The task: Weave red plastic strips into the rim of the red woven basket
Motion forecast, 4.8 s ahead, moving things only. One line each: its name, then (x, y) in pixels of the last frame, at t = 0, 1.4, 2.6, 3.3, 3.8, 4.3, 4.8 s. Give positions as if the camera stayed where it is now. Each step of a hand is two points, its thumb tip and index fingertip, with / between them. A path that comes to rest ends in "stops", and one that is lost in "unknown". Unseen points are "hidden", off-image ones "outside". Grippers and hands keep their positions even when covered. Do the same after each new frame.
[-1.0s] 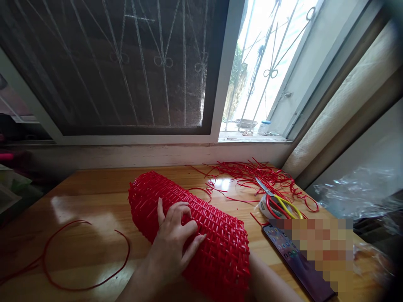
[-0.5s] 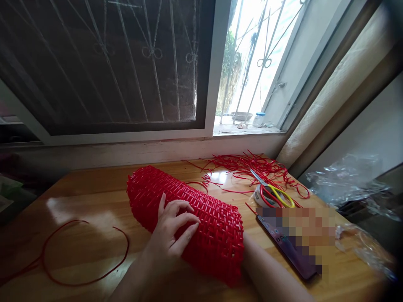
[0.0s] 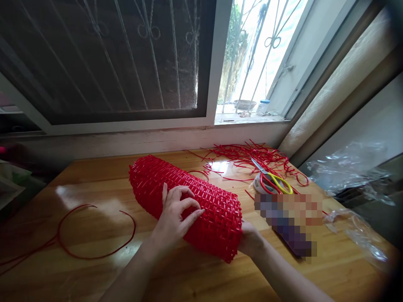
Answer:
left hand: (201, 211)/(200, 212) (195, 210)/(194, 214) (196, 209)/(196, 211) (194, 211)/(197, 213) (195, 213)/(196, 217) (198, 211)/(197, 195) (198, 211)/(196, 192)

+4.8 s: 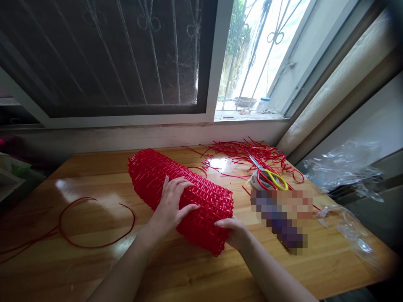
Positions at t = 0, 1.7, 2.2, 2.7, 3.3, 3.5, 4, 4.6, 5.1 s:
red woven basket: (182, 199) (201, 175) (197, 174) (187, 169) (161, 186) (164, 179) (164, 186) (174, 171) (170, 169)
left hand: (196, 205)/(194, 186) (188, 214)/(187, 211) (158, 191)/(159, 189) (136, 183)/(152, 175) (106, 189)/(104, 170) (116, 182)/(100, 166) (114, 184)/(124, 175) (178, 206)/(174, 194) (152, 193)/(156, 190)
right hand: (216, 225)/(204, 209) (226, 166)/(219, 166) (219, 169)/(212, 170) (202, 181)/(209, 168) (220, 173)/(216, 172) (214, 180)/(213, 177) (201, 186)/(201, 188) (193, 196)/(190, 176) (195, 198)/(194, 177)

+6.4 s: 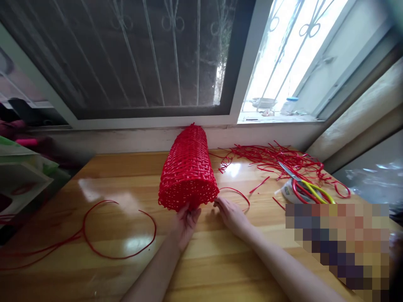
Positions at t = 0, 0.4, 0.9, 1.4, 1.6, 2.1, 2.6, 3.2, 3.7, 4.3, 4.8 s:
red woven basket: (188, 169) (163, 185) (161, 185) (154, 184) (155, 184) (163, 186) (182, 176) (201, 171) (195, 173) (213, 173) (212, 175)
red plastic strip: (238, 192) (238, 190) (245, 209) (240, 224) (246, 224) (252, 223) (247, 217) (242, 218) (259, 242) (260, 255) (257, 256)
left hand: (189, 204)/(190, 199) (192, 204)/(202, 207) (194, 206)/(199, 203) (186, 201)/(192, 197) (186, 202)/(191, 200) (193, 204)/(199, 215) (201, 213)/(200, 224) (205, 210)/(201, 219) (192, 202)/(198, 218) (193, 205)/(194, 201) (195, 207)/(194, 206)
right hand: (218, 205)/(212, 204) (216, 207)/(213, 209) (231, 197)/(232, 204) (214, 223)/(223, 229) (213, 218)/(222, 224) (214, 207)/(213, 203) (208, 218)/(204, 209) (210, 216)/(207, 212) (216, 215)/(212, 211) (216, 202)/(221, 215) (215, 203)/(216, 212)

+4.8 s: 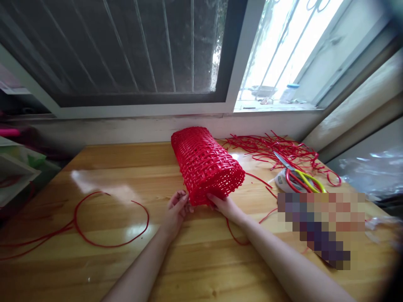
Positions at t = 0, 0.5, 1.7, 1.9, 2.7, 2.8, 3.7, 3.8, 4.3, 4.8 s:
red woven basket: (205, 165) (192, 169) (176, 173) (174, 174) (189, 165) (184, 166) (175, 168) (173, 166) (167, 158) (170, 159)
red plastic strip: (244, 243) (244, 234) (267, 233) (270, 233) (268, 231) (269, 231) (269, 238) (260, 229) (273, 227) (272, 227)
left hand: (187, 198)/(186, 197) (171, 195)/(178, 188) unknown
right hand: (207, 194)/(209, 202) (221, 189)/(216, 178) (204, 223)/(204, 194) (207, 212)/(209, 188) (212, 192)/(208, 200) (209, 192)/(206, 198) (201, 204)/(200, 208) (197, 215)/(196, 218) (225, 180)/(222, 178) (217, 182)/(211, 179)

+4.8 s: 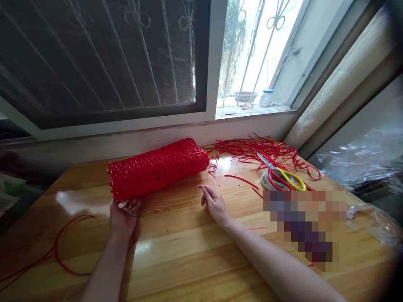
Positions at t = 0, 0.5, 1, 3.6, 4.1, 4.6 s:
red woven basket: (157, 170) (171, 167) (179, 171) (170, 174) (167, 177) (162, 180)
red plastic strip: (258, 229) (265, 236) (267, 242) (238, 212) (239, 215) (240, 217)
left hand: (123, 199)/(125, 198) (146, 199)/(143, 198) (176, 206)/(170, 206) (183, 205)/(184, 201) unknown
right hand: (204, 189)/(199, 187) (200, 194)/(195, 196) (194, 203)/(191, 205) (191, 202)/(195, 212) (190, 208)/(189, 210) (192, 209)/(189, 212)

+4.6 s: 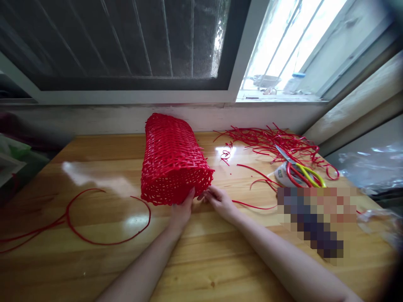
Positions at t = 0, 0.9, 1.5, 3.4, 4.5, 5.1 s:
red woven basket: (174, 161) (181, 157) (179, 158) (178, 157) (177, 155) (199, 153)
red plastic strip: (254, 207) (253, 199) (253, 199) (257, 210) (246, 263) (242, 266)
right hand: (204, 193)/(199, 195) (202, 193)/(199, 196) (202, 197)/(199, 197) (207, 200)/(205, 201) (201, 202)/(200, 204) (209, 194)/(198, 188)

